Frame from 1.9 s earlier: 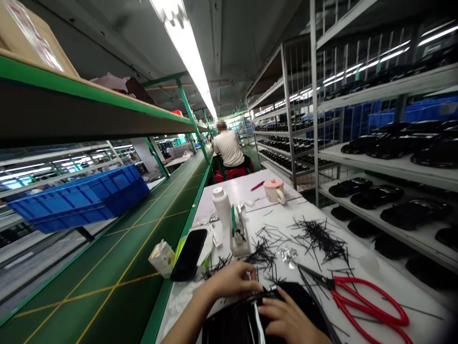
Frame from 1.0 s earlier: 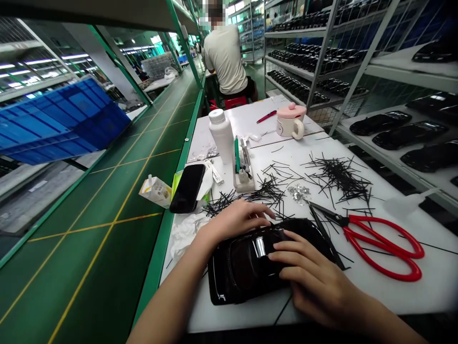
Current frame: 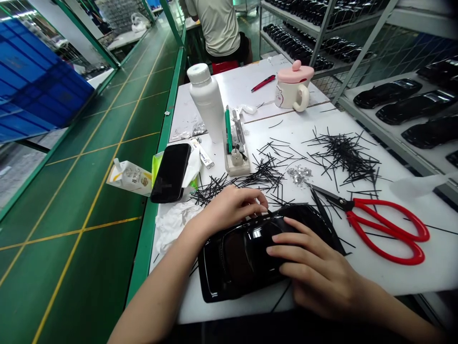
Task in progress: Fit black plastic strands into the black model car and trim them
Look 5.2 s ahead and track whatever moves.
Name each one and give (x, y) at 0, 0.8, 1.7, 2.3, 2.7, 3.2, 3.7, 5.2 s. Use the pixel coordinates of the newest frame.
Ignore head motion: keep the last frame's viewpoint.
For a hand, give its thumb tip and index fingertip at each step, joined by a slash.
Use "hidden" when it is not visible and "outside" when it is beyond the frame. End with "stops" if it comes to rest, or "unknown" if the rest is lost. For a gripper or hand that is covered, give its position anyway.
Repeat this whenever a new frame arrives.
black model car: (268, 251) (268, 251) (268, 251) (268, 251) (268, 251) (268, 251) (268, 251) (270, 272)
left hand: (267, 209)/(266, 212) (262, 215)/(262, 216) (262, 212)/(263, 216) (265, 215)/(267, 217) (264, 214)/(269, 216) (264, 214)/(269, 216) (248, 218)/(252, 208) (234, 286)/(245, 216)
right hand: (296, 277)/(282, 276) (294, 278)/(279, 278) (295, 277)/(279, 278) (295, 277)/(280, 278) (296, 278)/(280, 279) (294, 277)/(280, 278) (296, 267)/(283, 265) (263, 290)/(237, 204)

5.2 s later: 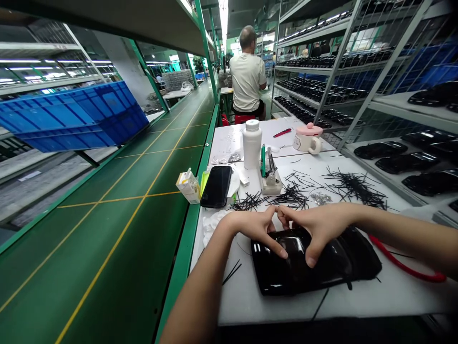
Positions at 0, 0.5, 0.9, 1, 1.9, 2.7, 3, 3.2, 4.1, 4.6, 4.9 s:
black model car: (313, 260) (318, 261) (319, 264) (319, 265) (319, 262) (311, 254) (304, 251) (304, 250) (307, 251) stops
left hand: (286, 264)/(282, 221) (299, 276)/(290, 242) (304, 285)/(294, 249) (302, 284)/(294, 248) (303, 281)/(303, 249) (286, 258)/(278, 235) (281, 249)/(274, 232) (281, 247)/(275, 230) (281, 246)/(274, 231) (279, 244)/(273, 227) (277, 241)/(272, 225)
right hand: (312, 269)/(274, 211) (318, 236)/(304, 233) (321, 236)/(306, 238) (322, 238)/(309, 240) (313, 239)/(315, 245) (325, 203)/(313, 202) (351, 272)/(358, 270) (344, 275)/(355, 275) (349, 272)/(364, 283) (361, 286)/(364, 288) (365, 301)/(351, 278)

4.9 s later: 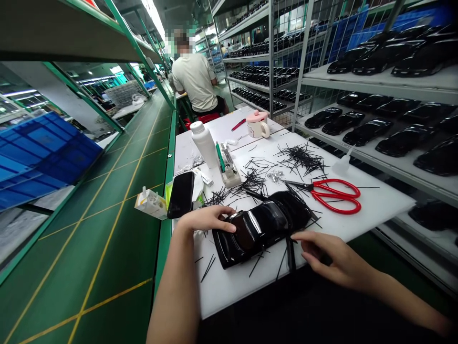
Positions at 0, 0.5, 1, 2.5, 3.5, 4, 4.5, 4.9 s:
black tweezers: hidden (302, 203) (302, 203) (310, 202) (285, 219) (273, 213) (268, 201) (271, 197)
left hand: (236, 230)/(236, 217) (220, 215)/(219, 210) (200, 229)/(201, 223) (229, 243)/(217, 227) (231, 243)/(221, 229) (231, 243)/(221, 229) (243, 253)/(241, 244) (251, 244)/(258, 246)
right hand: (306, 253)/(293, 239) (288, 247)/(270, 239) (292, 245)/(274, 244) (309, 187)/(298, 195) (266, 235)/(263, 234) (261, 231)/(262, 234) (260, 226)/(262, 228) (262, 224)/(264, 225)

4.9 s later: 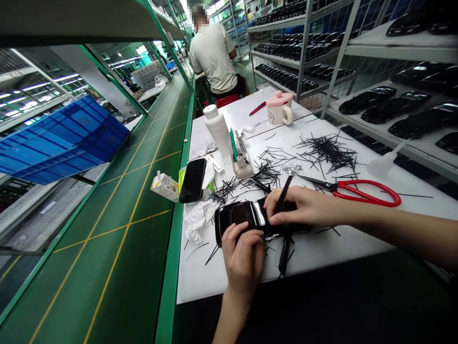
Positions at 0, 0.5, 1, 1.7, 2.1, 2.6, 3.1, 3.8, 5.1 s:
black tweezers: (283, 195) (322, 198) (328, 209) stops
thin black plastic strand: hidden (260, 239) (267, 245) (259, 240) (274, 227) (276, 230) (275, 232) (276, 234) (262, 239)
left hand: (255, 240)/(262, 244) (247, 241)/(245, 253) (255, 246)/(246, 263) (246, 238)/(241, 253) (269, 232)/(260, 245) (270, 232)/(260, 246) (270, 233)/(259, 248) (270, 235)/(258, 250) (256, 240)/(255, 249)
right hand: (269, 224)/(271, 224) (327, 204)/(334, 204) (294, 159)/(295, 163) (287, 161)/(288, 164) (279, 226)/(285, 219) (276, 234)/(282, 230) (274, 234)/(281, 230) (278, 238)/(280, 235) (267, 234)/(266, 241)

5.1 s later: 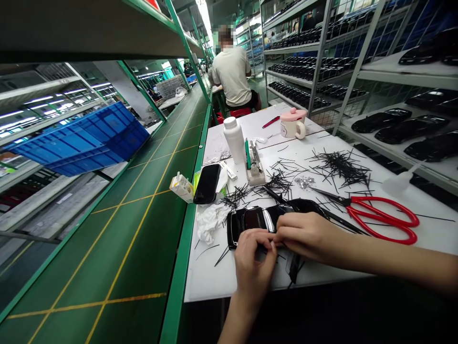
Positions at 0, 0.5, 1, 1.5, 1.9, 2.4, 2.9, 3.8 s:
thin black plastic strand: (276, 242) (279, 240) (275, 241) (279, 246) hidden hidden hidden (288, 246)
left hand: (270, 243)/(269, 251) (269, 242)/(272, 247) (267, 242)/(268, 251) (268, 243)/(271, 251) (271, 241)/(269, 239) (269, 240)/(268, 233) (269, 241)/(268, 234) (282, 251)/(283, 247)
right hand: (282, 237)/(280, 244) (292, 236)/(284, 242) (280, 238)/(276, 242) (291, 241)/(285, 247) (294, 239)/(291, 248) (295, 237)/(299, 247) (299, 235)/(299, 247) (291, 242)/(290, 248)

